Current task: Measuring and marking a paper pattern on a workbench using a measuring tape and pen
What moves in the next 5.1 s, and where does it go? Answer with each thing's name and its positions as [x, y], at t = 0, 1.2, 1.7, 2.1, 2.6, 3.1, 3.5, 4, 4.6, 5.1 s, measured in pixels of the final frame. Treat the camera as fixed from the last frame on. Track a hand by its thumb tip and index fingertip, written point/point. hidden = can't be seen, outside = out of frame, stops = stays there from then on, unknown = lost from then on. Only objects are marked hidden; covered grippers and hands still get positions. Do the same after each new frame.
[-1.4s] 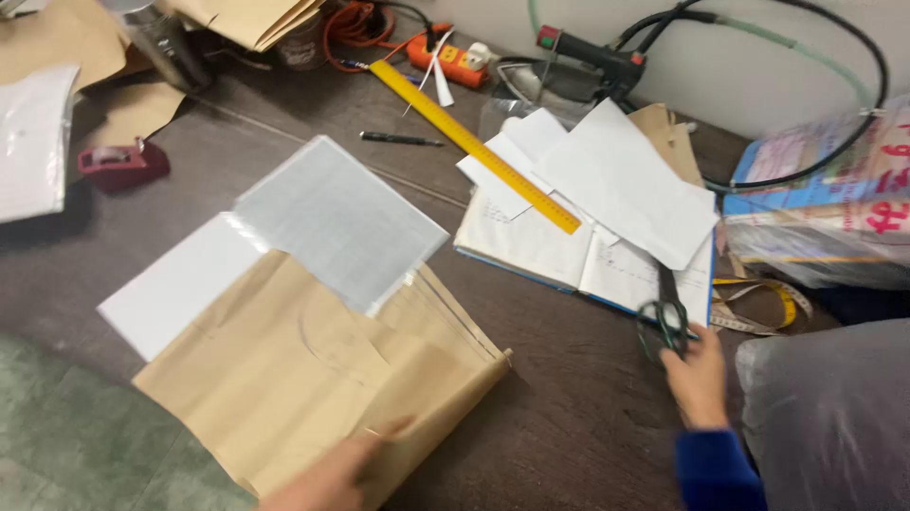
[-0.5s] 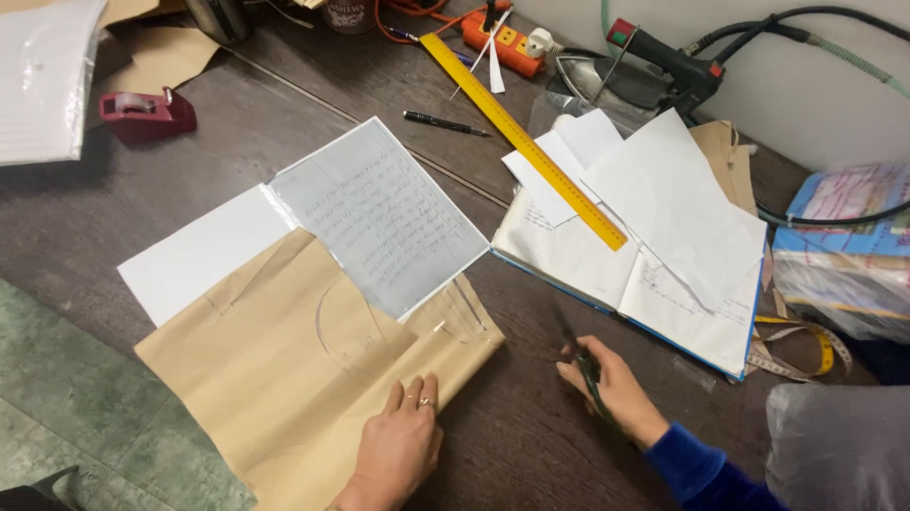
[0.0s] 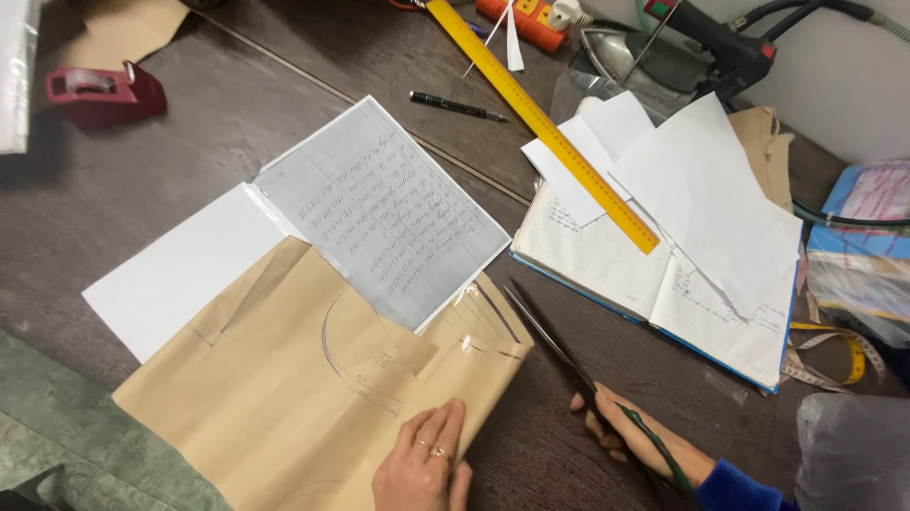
green-handled scissors: [590, 390] [574, 380] [582, 386] [584, 394] [582, 392] stops
brown paper pattern with taped white sheets: [313, 341] [325, 318] [333, 307] stops
left hand: [463, 461]/[461, 402] [470, 416]/[482, 392] [478, 418]/[487, 389] [479, 418]/[489, 388] [480, 420]/[490, 387] stops
right hand: [599, 389]/[572, 413] [573, 388]/[551, 397] [581, 394]/[557, 398] [581, 403]/[561, 404] [581, 398]/[557, 403] [575, 400]/[561, 408] [576, 398]/[563, 408] [569, 395]/[569, 415] stops

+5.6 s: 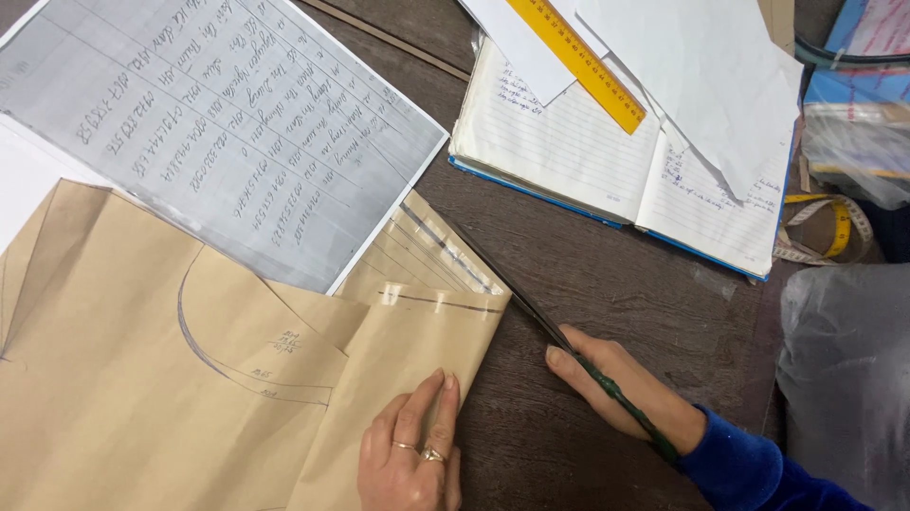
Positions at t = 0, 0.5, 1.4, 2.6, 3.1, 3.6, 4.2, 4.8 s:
green-handled scissors: [564, 343] [565, 343] [543, 323] [547, 326] [509, 288] [504, 286] stops
brown paper pattern with taped white sheets: [182, 302] [178, 301] [182, 303] [175, 319] stops
left hand: [448, 433]/[451, 381] [439, 440]/[449, 381] [433, 445]/[448, 386] [419, 440]/[439, 390] [436, 438]/[432, 403] [427, 434]/[429, 400] stops
right hand: [549, 352]/[552, 375] [564, 356]/[554, 377] [534, 337]/[543, 359] [550, 335]/[533, 367] [500, 297]/[476, 301] [495, 296]/[478, 304] [502, 291]/[514, 326] [497, 291]/[517, 326]

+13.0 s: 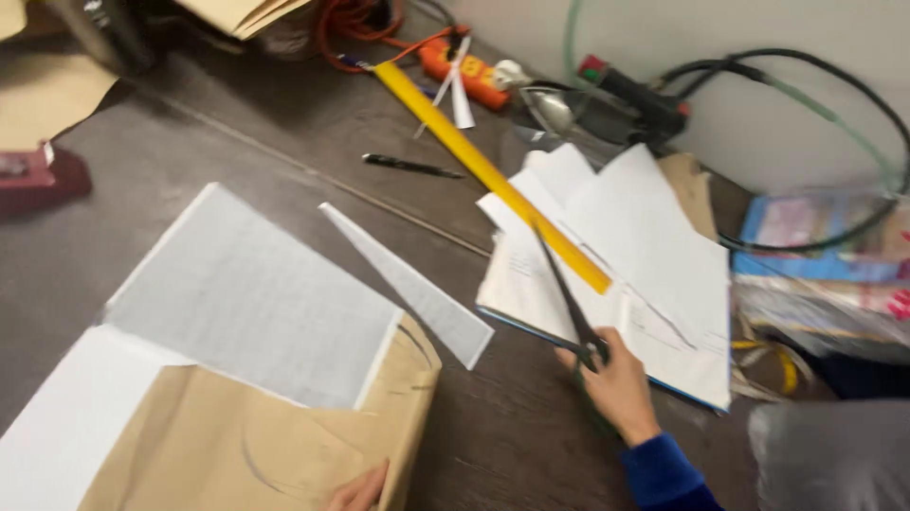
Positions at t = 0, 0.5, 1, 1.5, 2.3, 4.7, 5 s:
green-handled scissors: [584, 334] [675, 365] [664, 368] stops
brown paper pattern with taped white sheets: [242, 419] [309, 375] [295, 378] [280, 388] [283, 405] [326, 378] [331, 372]
tapered grey paper strip: [419, 294] hidden hidden hidden hidden [599, 238] [605, 243]
left hand: [380, 509]/[388, 464] [479, 476]/[474, 428] outside/[313, 491] outside outside outside outside
right hand: [561, 353]/[585, 340] [661, 396]/[694, 379] [464, 304]/[474, 287] [442, 323]/[449, 310] [457, 341]/[452, 323] [633, 320]/[622, 311] [611, 411]/[595, 401]

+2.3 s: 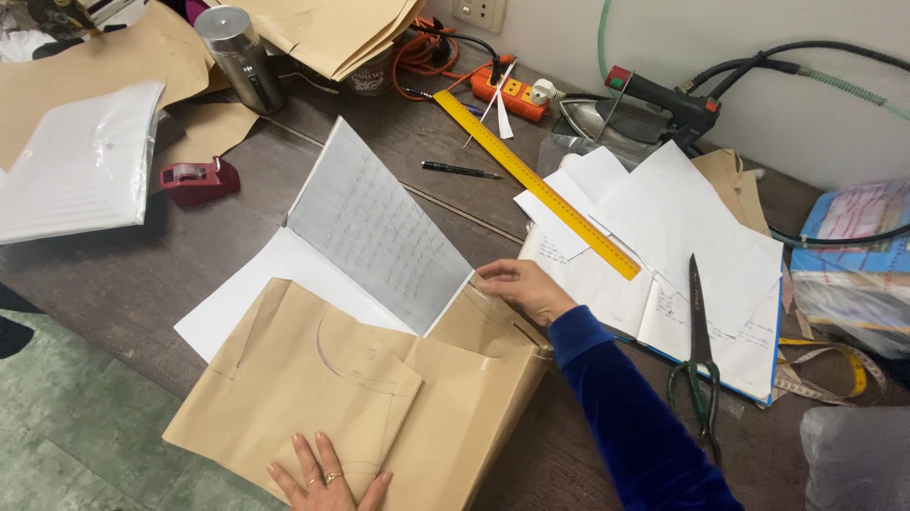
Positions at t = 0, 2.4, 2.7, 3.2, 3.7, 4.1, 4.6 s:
brown paper pattern with taped white sheets: [355, 348] [389, 335] [393, 330] [393, 330] [396, 296] [367, 291] [365, 292]
left hand: [388, 473]/[319, 435] [378, 482]/[374, 482] [292, 464]/[287, 475] [187, 334]/[167, 321] [139, 292]/[134, 301] [149, 274]/[151, 280] [163, 277]/[154, 278]
right hand: [478, 288]/[477, 277] [640, 285]/[636, 282] [619, 366]/[609, 362] unknown

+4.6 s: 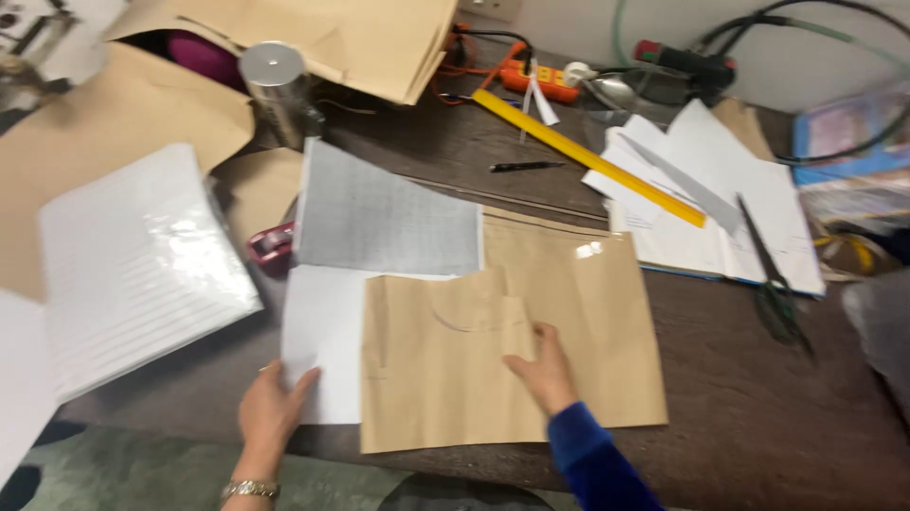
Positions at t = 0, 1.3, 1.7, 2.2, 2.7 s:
brown paper pattern with taped white sheets: [462, 312] [485, 321] [480, 316] [468, 321] [467, 310]
red tape dispenser: [273, 246] [280, 245] [219, 200] [482, 135] [500, 121]
left hand: [315, 369]/[286, 372] [266, 272]/[249, 215] [252, 224]/[206, 185] [478, 157]/[478, 121] [462, 171]/[459, 133]
right hand: [508, 358]/[538, 326] [592, 371]/[592, 365] [597, 366]/[596, 360] [600, 363]/[596, 358] [596, 365]/[596, 353]

